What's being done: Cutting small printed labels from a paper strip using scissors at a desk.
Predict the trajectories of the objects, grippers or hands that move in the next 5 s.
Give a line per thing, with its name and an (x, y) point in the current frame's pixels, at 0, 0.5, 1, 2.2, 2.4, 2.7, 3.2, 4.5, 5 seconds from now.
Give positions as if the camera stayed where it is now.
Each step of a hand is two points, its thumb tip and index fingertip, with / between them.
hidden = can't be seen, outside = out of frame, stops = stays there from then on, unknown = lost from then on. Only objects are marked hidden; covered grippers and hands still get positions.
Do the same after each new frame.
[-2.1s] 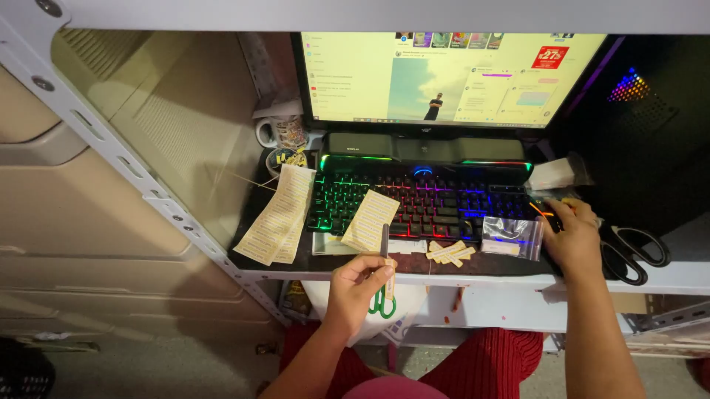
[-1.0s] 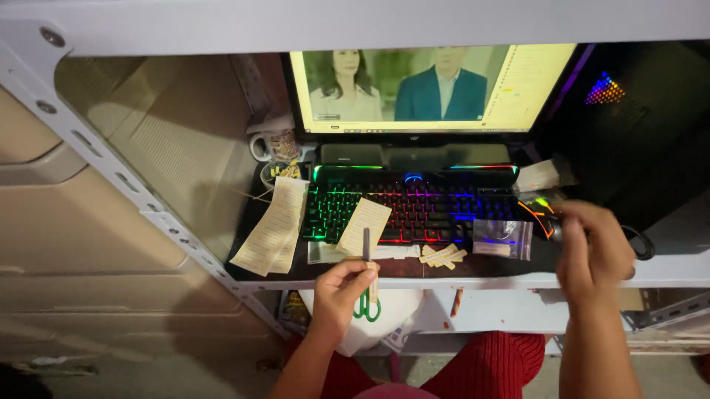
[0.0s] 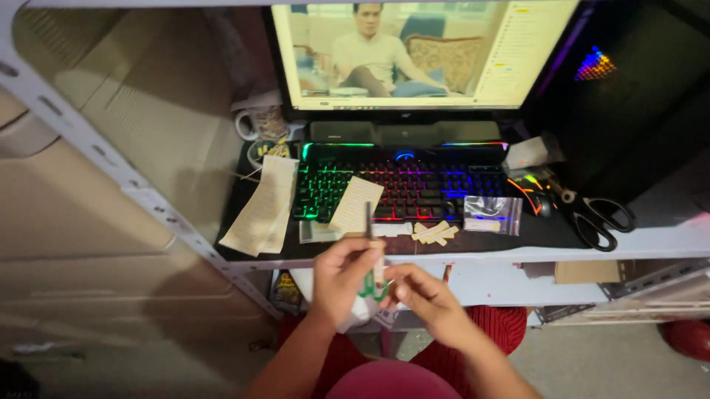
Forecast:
green-handled scissors: (371, 262) (393, 266) (385, 286) (409, 292) stops
small yellow-edged label strip: (378, 264) (400, 265) (394, 260) (401, 298) (400, 300) (400, 299) (400, 299) (397, 295) (395, 291)
left hand: (377, 252)/(378, 245) (398, 251)/(397, 249) (392, 249)/(391, 246) (394, 263)/(389, 279) (394, 263)/(389, 278) (394, 263)/(389, 279) (393, 262)/(388, 278) (397, 263)/(387, 280) (396, 268)/(388, 285)
right hand: (399, 288)/(383, 278) (392, 294)/(392, 294) (388, 311)/(374, 297) (417, 335)/(383, 291) (418, 332)/(386, 292) (418, 331)/(388, 309) stops

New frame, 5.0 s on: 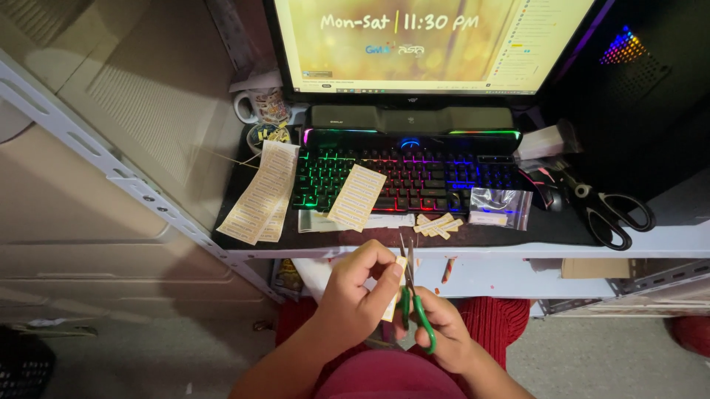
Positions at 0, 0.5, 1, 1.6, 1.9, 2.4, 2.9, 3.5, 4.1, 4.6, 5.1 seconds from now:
green-handled scissors: (410, 289) (412, 295) (413, 295) (415, 297) (415, 297) (419, 298) (414, 294) (414, 300) stops
small yellow-edged label strip: (395, 289) (392, 296) (391, 296) (389, 298) (389, 298) (389, 294) (387, 284) (383, 285) stops
left hand: (398, 266)/(388, 282) (397, 272)/(390, 287) (398, 271)/(387, 288) (399, 273)/(389, 289) (401, 272)/(389, 289) (399, 269)/(395, 286) (409, 277)/(401, 283) (399, 273)/(399, 291) stops
right hand: (421, 334)/(392, 308) (426, 341)/(392, 314) (427, 341)/(392, 315) (432, 342)/(395, 316) (435, 342)/(397, 317) (440, 342)/(401, 316) (419, 341)/(395, 318) (426, 348)/(393, 315) (429, 350)/(397, 318) stops

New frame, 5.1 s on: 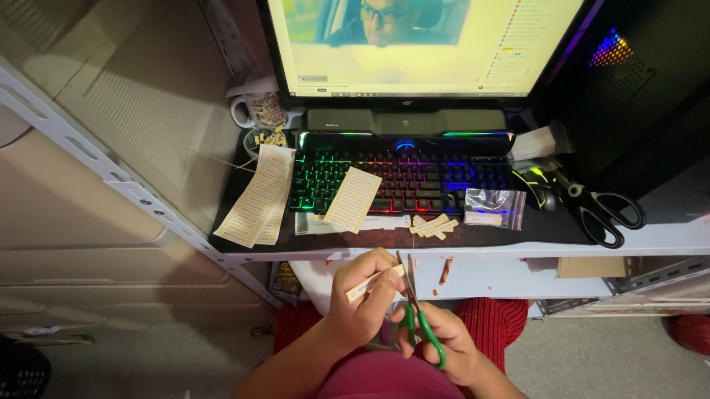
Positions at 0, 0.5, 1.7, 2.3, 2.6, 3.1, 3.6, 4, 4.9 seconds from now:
small yellow-edged label strip: (375, 283) (378, 282) (379, 279) (378, 277) (377, 272) stops

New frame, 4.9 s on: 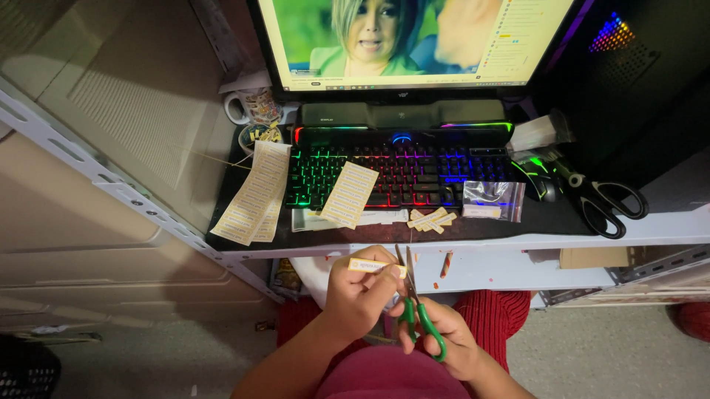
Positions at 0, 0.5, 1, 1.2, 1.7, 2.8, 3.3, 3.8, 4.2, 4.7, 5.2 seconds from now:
green-handled scissors: (413, 296) (413, 297) (412, 298) (412, 299) (411, 300) (407, 303) (407, 299) (448, 261) (430, 273) (419, 291) (411, 297)
small yellow-edged label strip: (377, 267) (376, 262) (377, 260) (379, 257) (385, 251) (385, 249) (388, 253) (399, 264) (394, 275) (397, 295) (399, 290)
left hand: (399, 269)/(397, 287) (395, 266)/(396, 284) (393, 267)/(393, 273) (392, 265)/(393, 274) (393, 263)/(384, 278) (392, 263)/(379, 276) (393, 266)/(379, 278) (399, 274)/(391, 287) (395, 267)/(386, 280) (397, 273)/(393, 288) (394, 273)/(387, 297)
right hand: (427, 340)/(393, 315) (428, 344)/(394, 316) (428, 345)/(393, 318) (427, 347)/(393, 319) (426, 347)/(393, 319) (419, 345)/(393, 321) (415, 341)/(392, 313) (412, 295)/(426, 258) (401, 307)/(426, 268) (427, 340)/(400, 286) (422, 350)/(396, 305)

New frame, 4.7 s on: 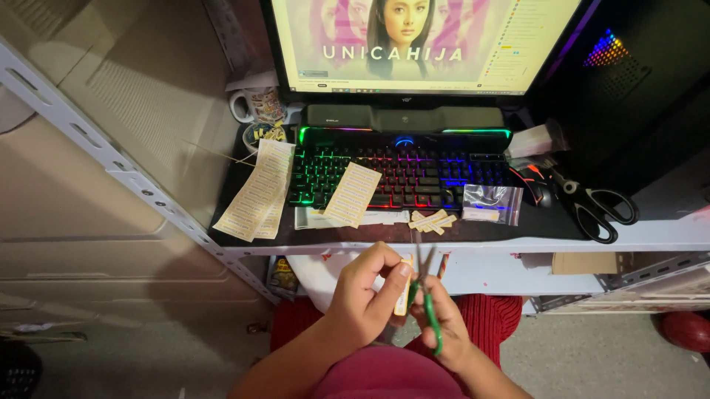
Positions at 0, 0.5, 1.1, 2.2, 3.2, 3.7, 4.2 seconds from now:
small yellow-edged label strip: (404, 287) (405, 283) (407, 282) (401, 293) (396, 284) (390, 281) (389, 282)
left hand: (404, 266)/(400, 281) (402, 266)/(394, 290) (400, 266)/(390, 290) (401, 266)/(394, 285) (415, 297)/(411, 282) (406, 269)/(402, 286) (406, 267)/(406, 294)
right hand: (431, 333)/(403, 282) (426, 342)/(400, 299) (425, 339)/(393, 310) (430, 333)/(396, 307) (431, 329)/(396, 304) (427, 338)/(397, 308) (433, 340)/(393, 309)

